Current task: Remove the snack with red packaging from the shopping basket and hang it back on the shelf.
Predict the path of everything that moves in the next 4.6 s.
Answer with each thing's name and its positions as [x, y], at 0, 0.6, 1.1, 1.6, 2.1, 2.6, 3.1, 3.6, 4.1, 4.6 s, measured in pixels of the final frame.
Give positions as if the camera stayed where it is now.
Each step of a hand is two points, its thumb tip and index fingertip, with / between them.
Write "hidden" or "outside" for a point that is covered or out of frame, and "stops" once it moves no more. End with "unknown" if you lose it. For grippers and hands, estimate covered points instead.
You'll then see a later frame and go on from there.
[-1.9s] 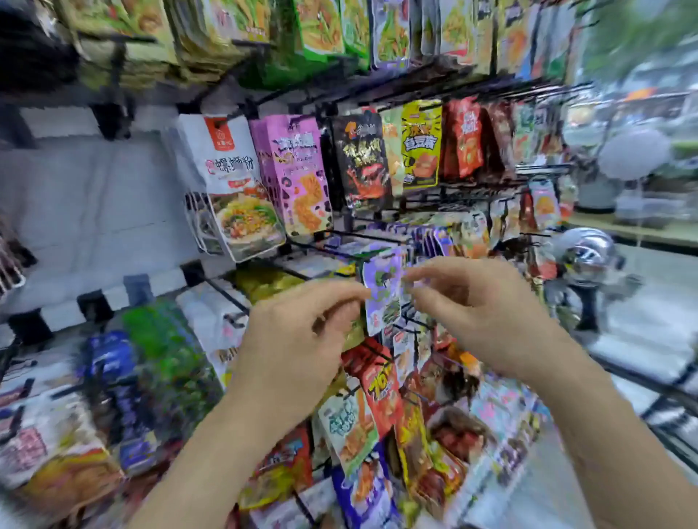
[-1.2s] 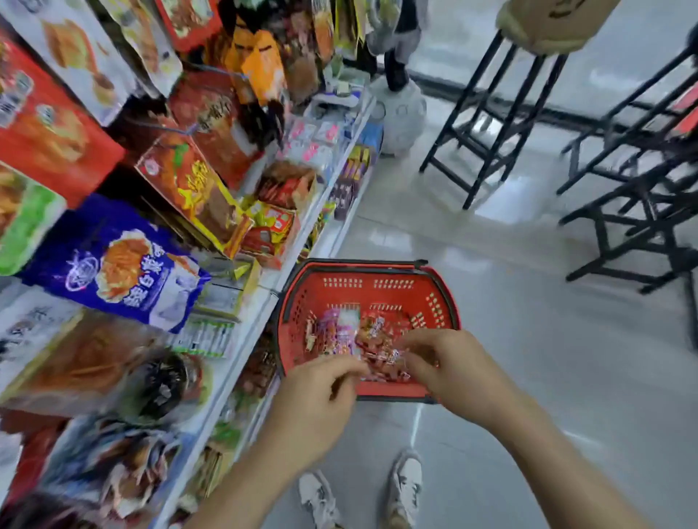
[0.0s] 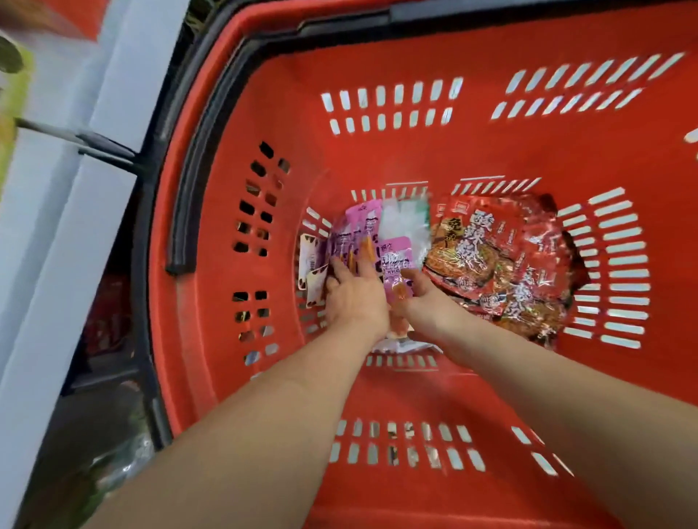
pink snack packet: [397, 273] [363, 236] [375, 269] [423, 315] [668, 327] hidden hidden hidden hidden hidden
left hand: [378, 308]/[358, 242] [362, 264]/[376, 228] [374, 293]/[372, 267] [438, 289]/[401, 246] [664, 206]/[545, 77] unknown
right hand: [388, 312]/[398, 274] [388, 240]/[376, 260] [376, 282]/[395, 274] [429, 276]/[439, 254] unknown

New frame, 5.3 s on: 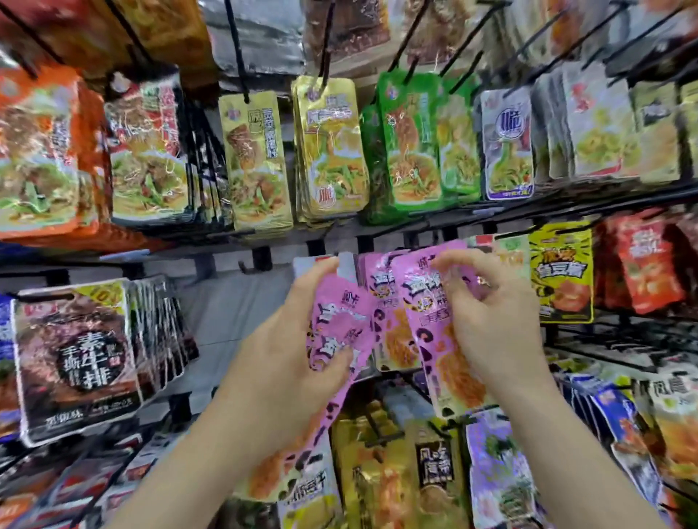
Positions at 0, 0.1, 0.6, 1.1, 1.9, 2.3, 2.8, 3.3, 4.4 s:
pink snack packet: [442, 333] [437, 316] [433, 317] [410, 318] [396, 294] [397, 294] [397, 294] [397, 294] hidden
pink snack packet: [325, 371] [341, 381] [329, 386] [302, 386] [335, 384] [333, 400] [363, 406] [392, 381] [430, 325]
pink snack packet: hidden hidden hidden hidden hidden [350, 292] [347, 291] [357, 398] [338, 377]
left hand: [358, 348]/[354, 259] [374, 353]/[403, 263] [389, 331]/[404, 242] [356, 329]/[376, 267] [381, 339]/[382, 271] [371, 337]/[358, 255] [375, 320]/[343, 260] [355, 291]/[360, 283] [395, 316]/[409, 242]
right hand: [443, 271]/[429, 261] [431, 260]/[419, 248] [413, 257]/[416, 239] [395, 270]/[405, 241] [385, 289]/[394, 247] [402, 296]/[388, 298] [382, 338]/[382, 362] [403, 326]/[386, 337] [411, 252]/[418, 233]

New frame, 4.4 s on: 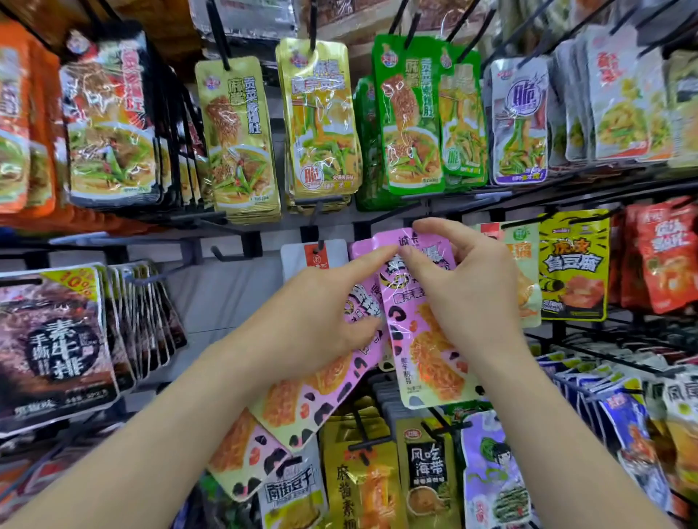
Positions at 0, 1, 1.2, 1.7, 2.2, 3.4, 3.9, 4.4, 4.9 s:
pink snack packet: [423, 322] [388, 305] [390, 303] [385, 306] [391, 307] hidden hidden [368, 264] hidden
pink snack packet: [242, 453] [253, 443] [265, 440] [242, 458] [265, 426] [409, 353] [390, 328] [425, 319] [419, 314]
pink snack packet: [318, 376] [323, 365] [328, 367] [314, 380] [325, 361] [355, 334] [319, 313] [324, 352] [325, 350]
pink snack packet: hidden hidden hidden hidden hidden [365, 465] [332, 419] [260, 388] [198, 362]
left hand: [384, 311]/[402, 229] [376, 318]/[383, 248] [378, 315]/[383, 248] [366, 326]/[382, 263] [380, 307]/[374, 231] [378, 278]/[316, 231] [337, 284]/[287, 213] [348, 311]/[376, 269] [372, 278]/[388, 230]
right hand: [404, 240]/[414, 220] [394, 271]/[404, 225] [400, 271]/[409, 231] [390, 271]/[394, 221] [391, 265]/[398, 214] [356, 384]/[382, 311] [403, 301]/[379, 288] [426, 256]/[420, 230] [408, 242]/[414, 222]

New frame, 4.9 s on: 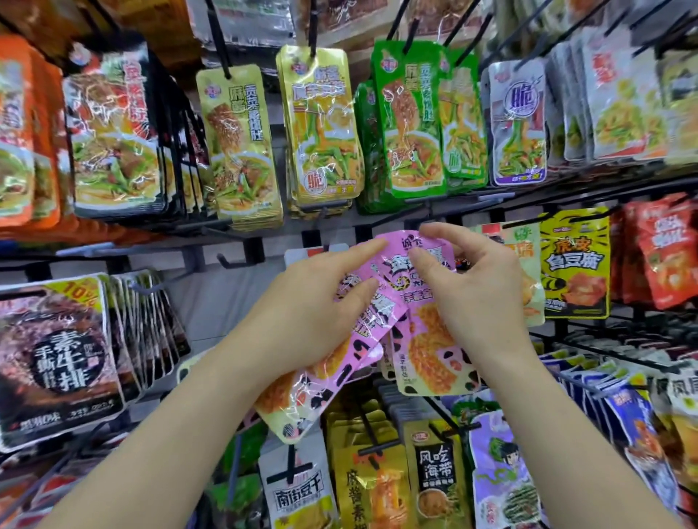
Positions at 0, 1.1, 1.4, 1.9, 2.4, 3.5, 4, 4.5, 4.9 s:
pink snack packet: [425, 316] [402, 308] [395, 302] [397, 308] [402, 287] hidden hidden hidden hidden
pink snack packet: [333, 354] [337, 354] [339, 357] [328, 370] [342, 347] [434, 327] [444, 331] [412, 309] [402, 309]
pink snack packet: [207, 371] [224, 358] [227, 361] [224, 397] [319, 472] [366, 349] [361, 346] [353, 365] [334, 368]
left hand: [378, 282]/[393, 233] [382, 295]/[377, 244] [380, 303]/[373, 247] [372, 306]/[377, 259] [342, 268]/[329, 235] [406, 251]/[423, 231] [405, 252]/[414, 227] [402, 311]/[399, 233] [407, 318]/[377, 228]
right hand: [412, 245]/[417, 225] [399, 275]/[408, 239] [384, 296]/[400, 250] [405, 285]/[402, 251] [371, 341]/[356, 363] [419, 255]/[423, 223] [412, 250]/[421, 223] [391, 287]/[405, 236] [393, 285]/[403, 234]

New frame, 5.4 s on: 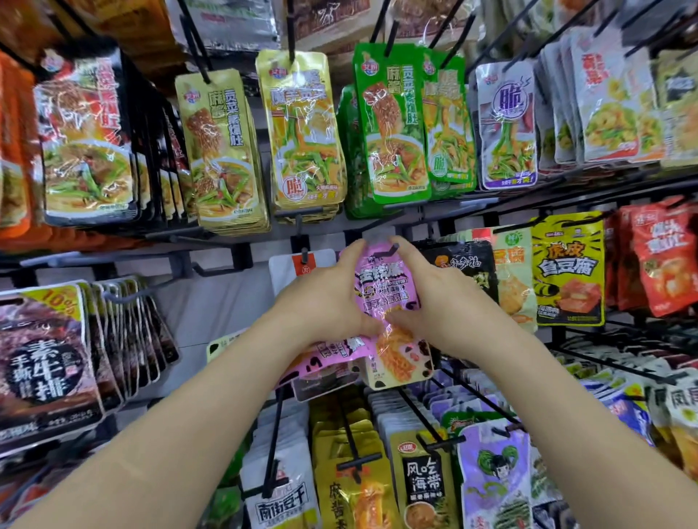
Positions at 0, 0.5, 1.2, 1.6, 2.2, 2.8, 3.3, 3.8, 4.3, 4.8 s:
pink snack packet: [389, 316] [390, 315] [390, 314] [381, 292] [381, 292] hidden hidden hidden hidden hidden
pink snack packet: [311, 358] [311, 354] [311, 367] [318, 403] [389, 383] [416, 329] [428, 329] stops
left hand: [385, 328]/[364, 234] [382, 320]/[368, 234] [380, 316]/[352, 234] [348, 278]/[362, 293] [388, 296]/[394, 283] [385, 237]/[392, 228] [387, 237]/[400, 225] [380, 234]/[398, 223] [392, 236]/[397, 232] [396, 239]/[405, 227]
right hand: [387, 312]/[391, 230] [384, 302]/[378, 227] [386, 299]/[400, 249] [384, 355]/[365, 338] [395, 299]/[395, 300] [402, 240]/[409, 238] [412, 237]/[417, 239] [405, 242]/[409, 248] [403, 238]/[410, 248] [403, 242]/[405, 244]

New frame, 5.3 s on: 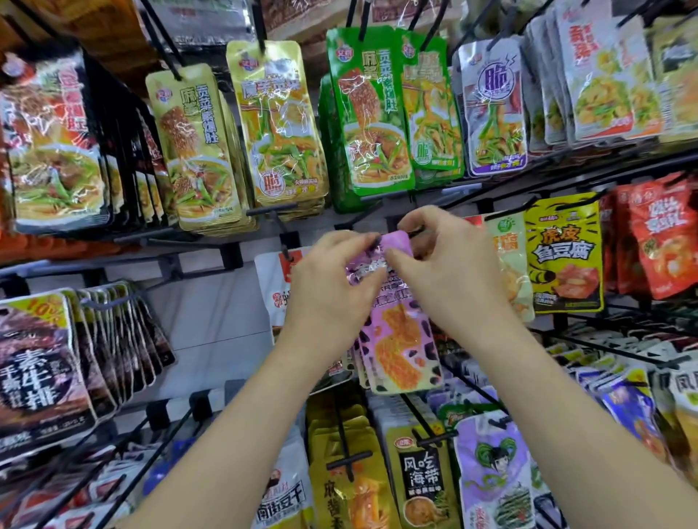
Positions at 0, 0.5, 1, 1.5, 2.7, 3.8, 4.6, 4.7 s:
pink snack packet: [393, 316] [377, 310] [377, 310] [380, 314] [380, 314] hidden hidden hidden
left hand: [382, 268]/[375, 231] [388, 303]/[345, 245] [389, 280]/[329, 220] [377, 313]/[315, 240] outside outside outside outside
right hand: [386, 245]/[395, 231] [375, 281]/[391, 250] [393, 285]/[389, 282] [403, 284]/[403, 276] outside unknown

